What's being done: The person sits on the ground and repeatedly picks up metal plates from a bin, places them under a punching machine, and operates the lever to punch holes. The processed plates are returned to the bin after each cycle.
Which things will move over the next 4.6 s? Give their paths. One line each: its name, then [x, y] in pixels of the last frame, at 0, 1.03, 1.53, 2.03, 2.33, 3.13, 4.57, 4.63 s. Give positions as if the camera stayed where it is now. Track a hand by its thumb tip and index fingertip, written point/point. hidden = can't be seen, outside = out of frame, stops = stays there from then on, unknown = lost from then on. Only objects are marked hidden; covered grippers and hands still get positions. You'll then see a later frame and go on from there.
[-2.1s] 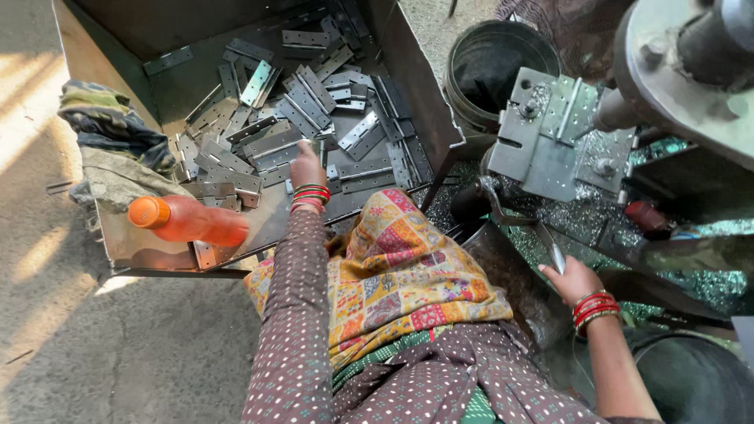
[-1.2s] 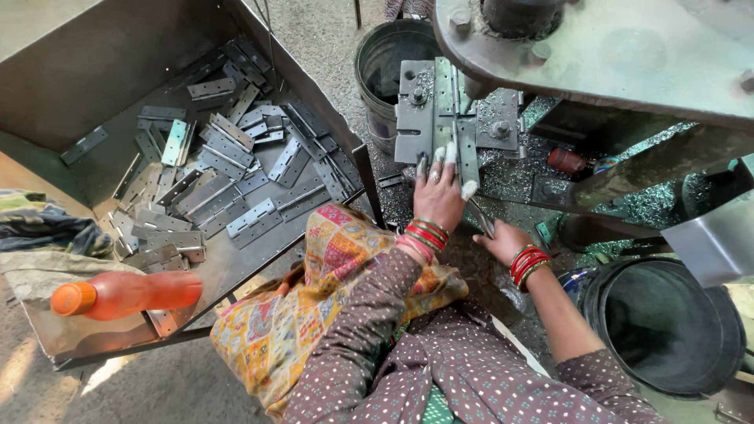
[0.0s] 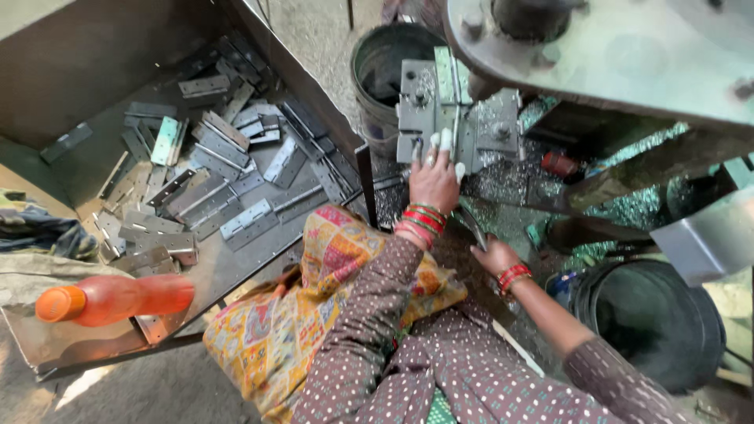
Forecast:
steel hinge plate: [456, 137] [456, 117] [454, 97] [455, 92] [454, 97] [430, 134] [453, 117] [456, 119]
left hand: [457, 168]/[450, 159] [450, 165]/[446, 156] [450, 147]/[446, 142] [444, 129]/[444, 129] [454, 146]/[447, 140] [444, 156]/[443, 135] [449, 151]/[445, 143] [449, 156]/[445, 147]

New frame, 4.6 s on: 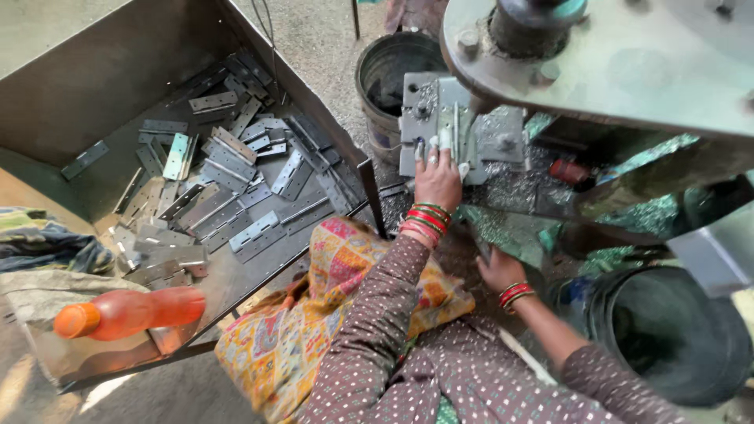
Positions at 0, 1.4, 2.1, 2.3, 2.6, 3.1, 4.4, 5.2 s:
metal machine lever: [481, 244] [488, 235] [486, 229] [496, 237] [503, 241] [495, 233] [480, 244] [489, 227]
steel hinge plate: [457, 134] [459, 108] [429, 119] [429, 119] [429, 119] [429, 119] [451, 88] [454, 75]
steel hinge plate: [218, 219] [218, 219] [218, 219] [216, 223] [233, 216] [250, 195] [459, 143] [459, 132]
left hand: [452, 171]/[447, 162] [453, 153]/[452, 150] [272, 216]/[257, 203] [213, 224]/[198, 209] [205, 218]/[204, 206] [212, 216]/[203, 193] [463, 179]/[449, 163] [457, 159]/[442, 143]
right hand: [474, 257]/[487, 243] [487, 256]/[505, 254] [481, 251]/[503, 252] [487, 260]/[508, 264] [495, 259]/[512, 264] [488, 254]/[509, 256] [474, 261]/[490, 254] [485, 251]/[505, 248]

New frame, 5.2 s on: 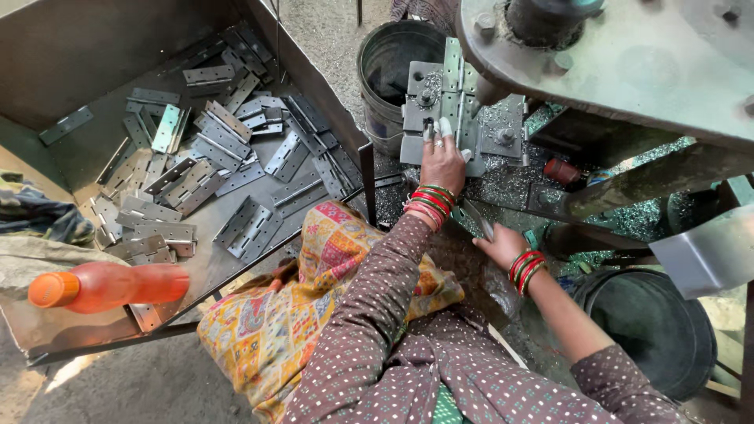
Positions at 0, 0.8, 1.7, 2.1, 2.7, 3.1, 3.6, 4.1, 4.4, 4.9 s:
metal machine lever: [481, 223] [472, 241] [477, 237] [484, 230] [482, 226] [482, 227] [480, 226] [482, 222] [482, 221] [481, 234]
steel hinge plate: [459, 126] [461, 130] [463, 94] [466, 104] [463, 141] [461, 183] [420, 139] [460, 148] [460, 139] [464, 149]
left hand: [456, 152]/[443, 135] [457, 166]/[445, 149] [453, 130]/[450, 126] [458, 144]/[452, 144] [451, 172]/[451, 161] [478, 191]/[457, 186] [431, 145]/[427, 120] [474, 177]/[456, 159] [465, 172]/[453, 156] [459, 186]/[454, 177]
right hand: [475, 245]/[495, 244] [461, 254]/[473, 251] [471, 250]/[488, 250] [478, 250]/[497, 251] [475, 243]/[495, 240] [475, 247]/[493, 247] [472, 246]/[492, 245] [474, 237]/[496, 234] [476, 239]/[495, 236] [477, 253]/[496, 249]

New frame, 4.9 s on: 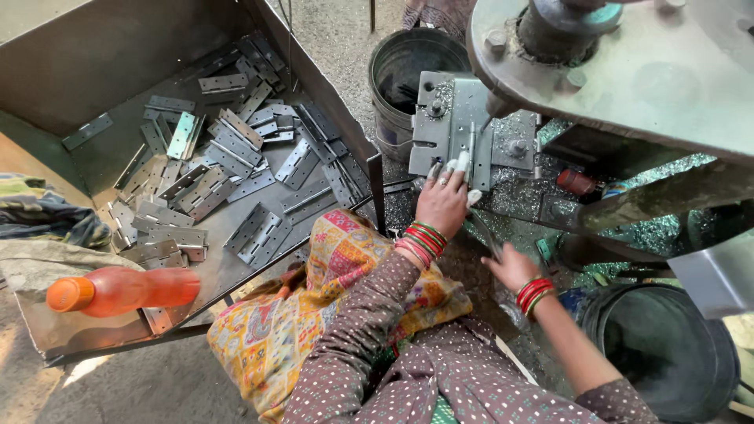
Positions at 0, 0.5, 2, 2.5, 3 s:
steel hinge plate: [470, 155] [467, 120] [465, 101] stops
steel hinge plate: [258, 236] [258, 236] [233, 247] [247, 232] [410, 149]
left hand: [465, 194]/[460, 185] [461, 154]/[459, 149] [245, 231]/[220, 221] [231, 223]/[229, 220] [426, 182]/[420, 169]

